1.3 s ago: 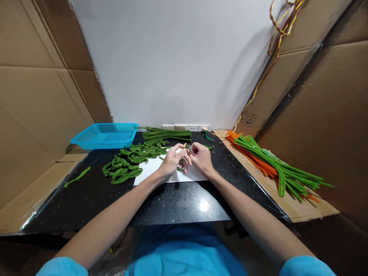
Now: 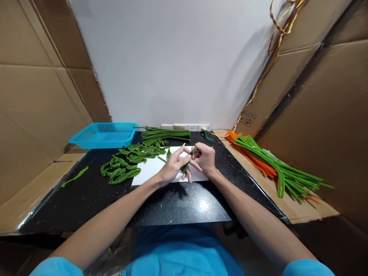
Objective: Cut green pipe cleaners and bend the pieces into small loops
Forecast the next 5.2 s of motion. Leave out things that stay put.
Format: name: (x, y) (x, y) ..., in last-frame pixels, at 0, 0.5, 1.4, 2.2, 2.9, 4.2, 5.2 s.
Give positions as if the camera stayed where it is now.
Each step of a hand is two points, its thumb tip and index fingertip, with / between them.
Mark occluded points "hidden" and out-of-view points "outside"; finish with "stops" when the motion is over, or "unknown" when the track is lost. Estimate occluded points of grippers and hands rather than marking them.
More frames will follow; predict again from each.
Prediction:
green pipe cleaner piece: (187, 163) (187, 165) (184, 163) (180, 159) (185, 157) (182, 155) (183, 152)
left hand: (193, 155)/(190, 157) (195, 157)/(190, 158) (191, 153)/(189, 156) (186, 151)/(185, 150) (184, 152)/(184, 156) (186, 151)/(184, 153) (182, 146)/(177, 157)
right hand: (193, 154)/(197, 156) (192, 154)/(198, 156) (191, 155)/(197, 157) (191, 144)/(191, 149) (187, 154)/(186, 153) (181, 161)/(186, 161) (184, 154)/(186, 154)

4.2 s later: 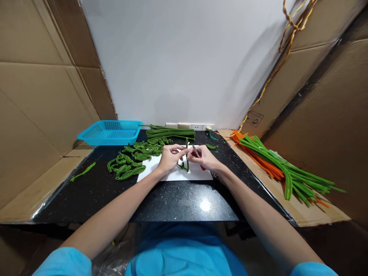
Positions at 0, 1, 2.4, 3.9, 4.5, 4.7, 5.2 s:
left hand: (191, 150)/(189, 151) (187, 145)/(182, 156) (191, 151)/(189, 148) (188, 146)/(181, 146) (188, 145)/(188, 148) stops
right hand: (186, 159)/(191, 160) (189, 153)/(191, 153) (193, 152)/(190, 149) (185, 154)/(189, 158) stops

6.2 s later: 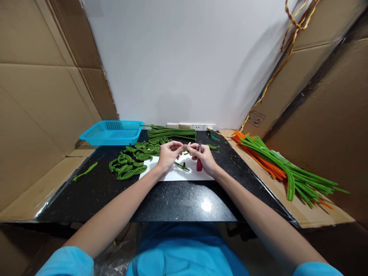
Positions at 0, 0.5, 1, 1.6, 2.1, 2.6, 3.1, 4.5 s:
right hand: (188, 148)/(188, 152) (186, 150)/(186, 150) (186, 149)/(186, 147) (188, 147)/(189, 148) (188, 147)/(189, 145) (187, 148)/(188, 148) stops

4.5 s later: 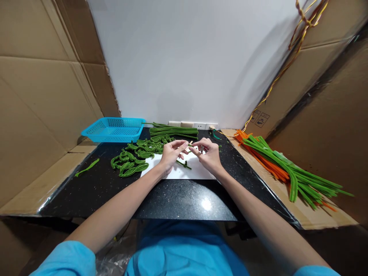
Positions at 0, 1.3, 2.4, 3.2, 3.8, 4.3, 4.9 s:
left hand: (190, 144)/(188, 143) (192, 155)/(192, 151) (183, 145)/(181, 146) (193, 149)/(189, 153) (194, 150)/(189, 152) (194, 149)/(191, 148) (192, 146)/(189, 149)
right hand: (190, 146)/(191, 148) (194, 147)/(196, 152) (195, 155)/(195, 148) (191, 149)/(189, 151) stops

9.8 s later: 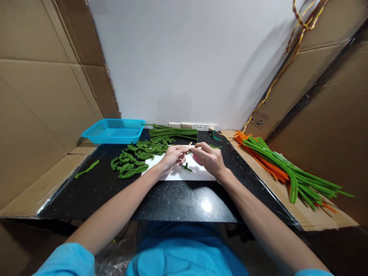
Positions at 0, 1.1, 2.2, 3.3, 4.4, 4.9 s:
left hand: (192, 147)/(187, 153) (188, 147)/(185, 152) (193, 150)/(192, 150) (194, 150)/(192, 154) (187, 154)/(191, 157) (191, 148)/(189, 155)
right hand: (195, 151)/(189, 152) (191, 153)/(187, 152) (191, 149)/(192, 151) (195, 150)/(191, 149) (187, 152)/(190, 157) (191, 148)/(191, 153)

